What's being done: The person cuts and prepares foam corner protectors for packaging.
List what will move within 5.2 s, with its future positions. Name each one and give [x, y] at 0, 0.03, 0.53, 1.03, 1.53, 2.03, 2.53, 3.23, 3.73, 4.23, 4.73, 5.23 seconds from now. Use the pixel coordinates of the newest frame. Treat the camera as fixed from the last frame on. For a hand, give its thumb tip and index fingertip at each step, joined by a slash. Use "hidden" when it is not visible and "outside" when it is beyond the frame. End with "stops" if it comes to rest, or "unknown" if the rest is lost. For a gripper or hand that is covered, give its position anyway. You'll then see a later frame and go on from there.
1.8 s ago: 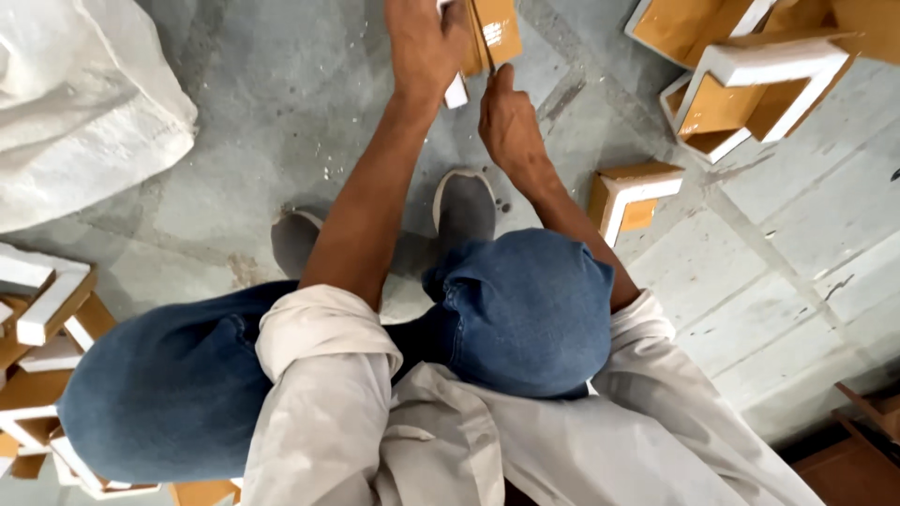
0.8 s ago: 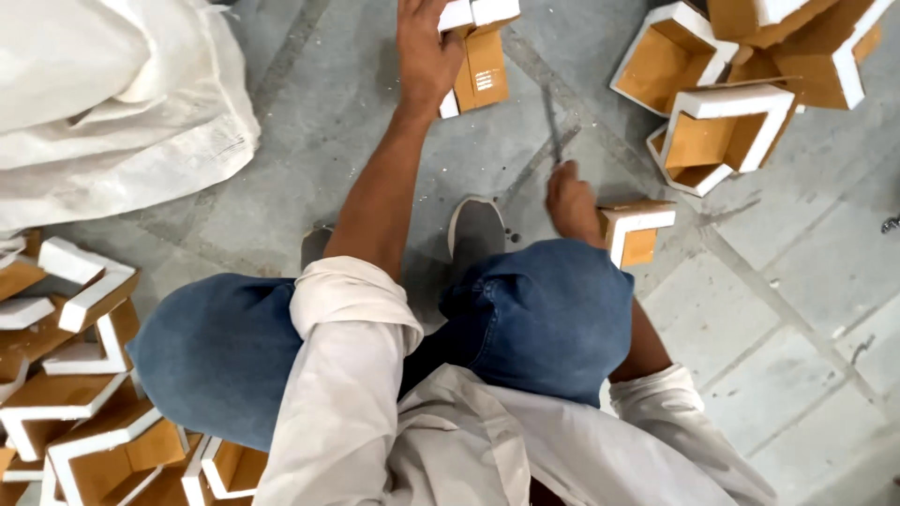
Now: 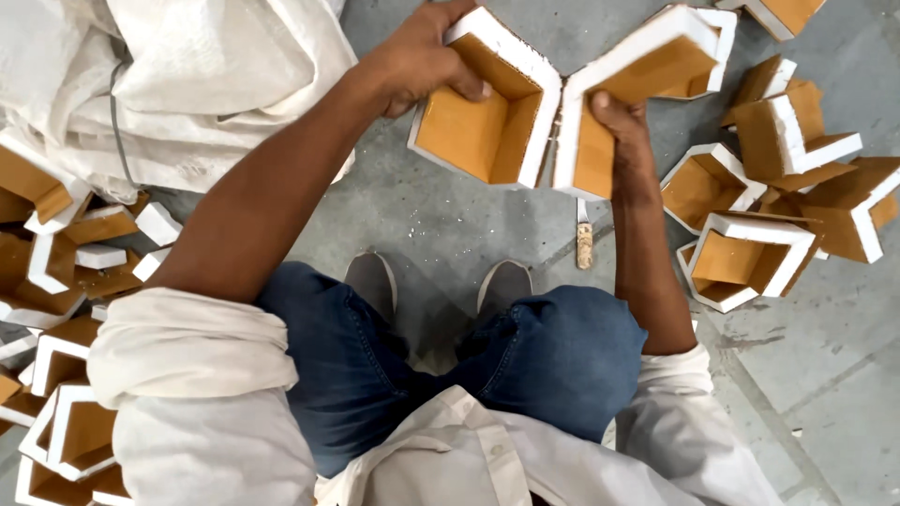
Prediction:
knife with wooden handle: [584, 229] [584, 229] [584, 229] [584, 229] [584, 229] [584, 229] [584, 229] [598, 257] [596, 239] [560, 232] [579, 247] [552, 132]
brown and white foam corner protector: [485, 105] [485, 106] [433, 151] [462, 140] [497, 126] [520, 174] [810, 190] [678, 175] [612, 167] stops
L-shaped foam and cardboard strip: [619, 91] [622, 92] [591, 99] hidden hidden hidden hidden [192, 337] stops
brown and white foam corner protector: [84, 429] [84, 429] [84, 429] [84, 429] hidden hidden hidden [71, 427] [90, 384] [327, 120] [512, 152] [511, 119]
left hand: [483, 98]/[494, 29] [480, 100]/[491, 34] [425, 138]/[439, 130] unknown
right hand: [587, 104]/[579, 83] [587, 104]/[579, 84] [574, 114]/[571, 109] [405, 242]/[390, 224] [546, 185]/[516, 188] [543, 189]/[536, 198] [762, 212]/[760, 210] [611, 221]/[621, 220] [602, 257]/[618, 255] [568, 254]/[568, 244] [576, 261]/[574, 259] [545, 160]/[537, 171]

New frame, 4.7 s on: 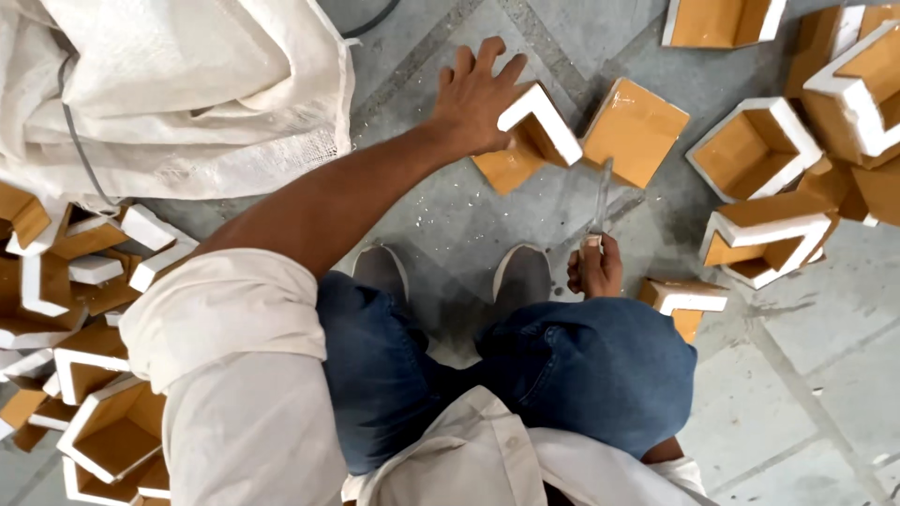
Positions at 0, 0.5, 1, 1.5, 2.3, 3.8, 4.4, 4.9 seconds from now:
knife with wooden handle: [598, 225] [569, 107] [539, 93] [553, 87] [551, 95] [547, 106] [543, 124] [543, 120]
brown and white foam corner protector: [525, 138] [522, 97] [534, 84] [535, 75] [531, 87] [551, 82] [555, 90] [557, 103]
left hand: [501, 143]/[521, 57] [494, 106]/[471, 71] [522, 94]/[508, 49] [529, 99]/[518, 61] [524, 97]/[524, 63] [524, 96]/[530, 69] [523, 90]/[531, 63] [528, 100]/[539, 78]
right hand: [593, 236]/[591, 232] [560, 134]/[551, 145] [552, 124]/[540, 132] [550, 127]/[544, 132] [543, 143]/[553, 140] [534, 138]/[552, 121] [536, 159]/[549, 145] [531, 145]/[548, 141]

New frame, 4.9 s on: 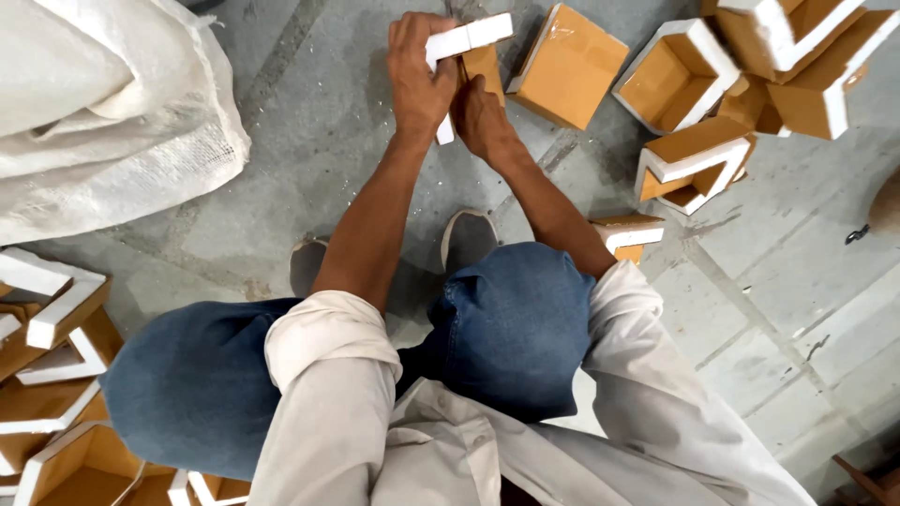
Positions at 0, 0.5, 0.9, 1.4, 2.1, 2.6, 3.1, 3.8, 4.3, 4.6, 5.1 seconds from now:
knife with wooden handle: [464, 73] [505, 142] [498, 49] [483, 71] [493, 64] [485, 41] [473, 24] [477, 71] [479, 98] [499, 154] [515, 109]
brown and white foam corner protector: [468, 63] [469, 53] outside [448, 7] outside outside outside outside [444, 11] outside [464, 13]
left hand: [442, 56]/[448, 29] outside [430, 23]/outside [443, 72]/[446, 37] [440, 52]/[446, 26] [442, 42]/[448, 16] [446, 55]/[452, 24] [446, 52]/[451, 20] [438, 63]/[445, 29] [395, 5]/outside [430, 53]/outside
right hand: [458, 100]/[475, 93] [503, 172]/[512, 171] [498, 85]/[505, 89] [481, 107]/[491, 109] [491, 97]/[498, 94] [488, 83]/[498, 69] [483, 93]/[490, 71] [458, 85]/[460, 80] [479, 134]/[489, 121] [500, 179]/[509, 169] [511, 102]/[579, 2]

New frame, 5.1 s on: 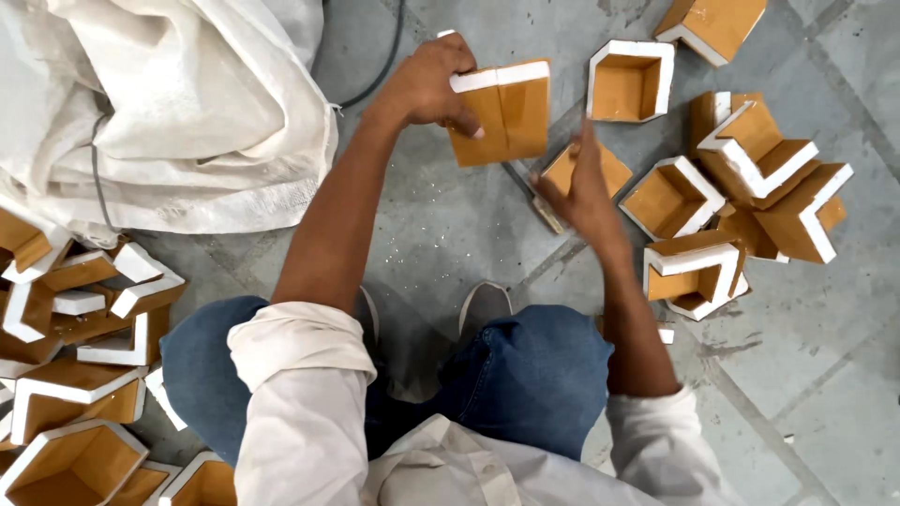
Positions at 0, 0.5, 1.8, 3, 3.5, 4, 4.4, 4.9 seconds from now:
brown and white foam corner protector: [499, 112] [526, 105] [715, 81] stops
L-shaped foam and cardboard strip: [526, 110] [559, 97] [459, 188] [86, 342] stops
left hand: [474, 134]/[466, 82] [518, 139]/[509, 79] [595, 180]/[650, 101] [336, 364]/[285, 353] [333, 397]/[313, 380] [333, 398]/[315, 388] [321, 388]/[305, 377] [316, 392]/[305, 380]
right hand: [530, 182]/[580, 122] [567, 140]/[577, 111] [492, 196]/[490, 186] unknown

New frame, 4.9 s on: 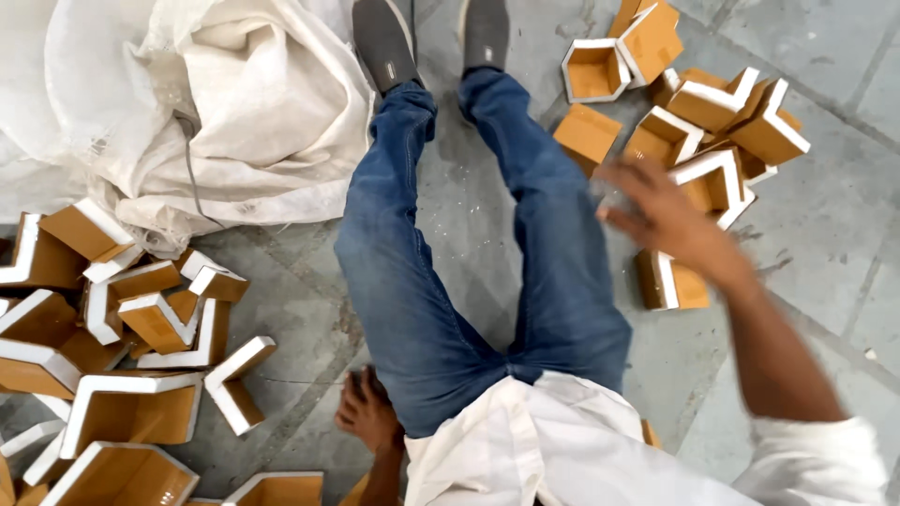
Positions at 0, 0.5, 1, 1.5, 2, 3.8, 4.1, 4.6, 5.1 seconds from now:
knife with wooden handle: [553, 171] [553, 171] [553, 171] [553, 171] hidden hidden [508, 123] [541, 102] [524, 119]
brown and white foam corner protector: [134, 410] [134, 410] hidden hidden hidden [95, 403] [167, 222] [419, 123] [436, 146]
left hand: [376, 385]/[364, 370] [454, 287]/[430, 283] [443, 326]/[434, 324] [417, 279]/[426, 277] [292, 248]/[288, 255] [140, 384]/[108, 414] [215, 233]/[163, 213] [450, 109]/[443, 99] [436, 135]/[417, 94]
right hand: [601, 218]/[598, 172] [565, 271]/[577, 256] [574, 315]/[577, 310] [562, 307]/[571, 298] [651, 201]/[654, 197] unknown

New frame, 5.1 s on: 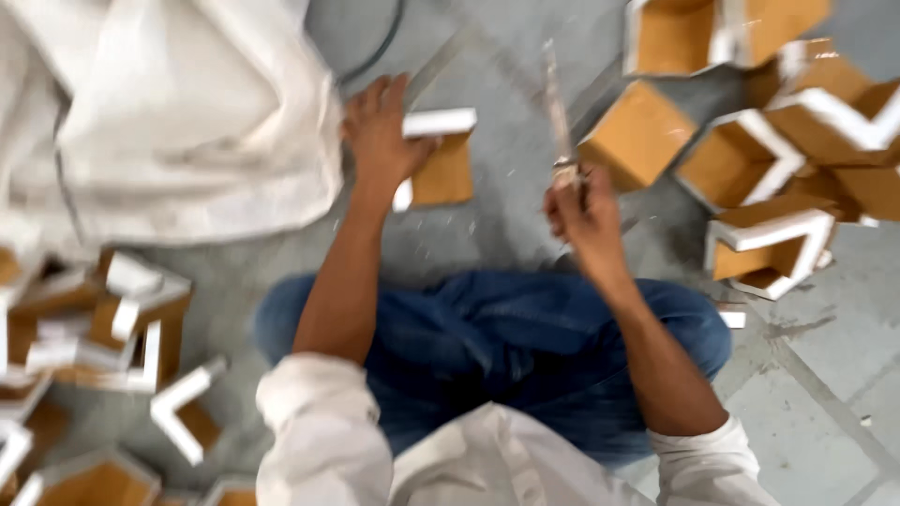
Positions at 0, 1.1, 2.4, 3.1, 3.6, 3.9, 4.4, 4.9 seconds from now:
knife with wooden handle: [562, 148] [489, 169] [463, 147] [461, 155] [481, 204] [518, 213] [484, 194] [464, 172]
brown and white foam corner protector: [433, 157] [478, 168] [477, 166] [480, 169] [479, 177] [452, 156] [426, 115] [424, 121]
left hand: [434, 143]/[411, 80] [458, 162]/[450, 133] [449, 165]/[445, 139] [451, 169]/[452, 142] [448, 166]/[449, 141] [421, 133]/[418, 108] [433, 129]/[396, 88] [419, 167]/[420, 142]
right hand: [550, 191]/[557, 186] [493, 191]/[497, 197] [469, 181]/[483, 168] [464, 186]/[478, 180] [497, 241]/[502, 230] [525, 247]/[533, 244] [490, 218]/[500, 224] [469, 198]/[481, 200]

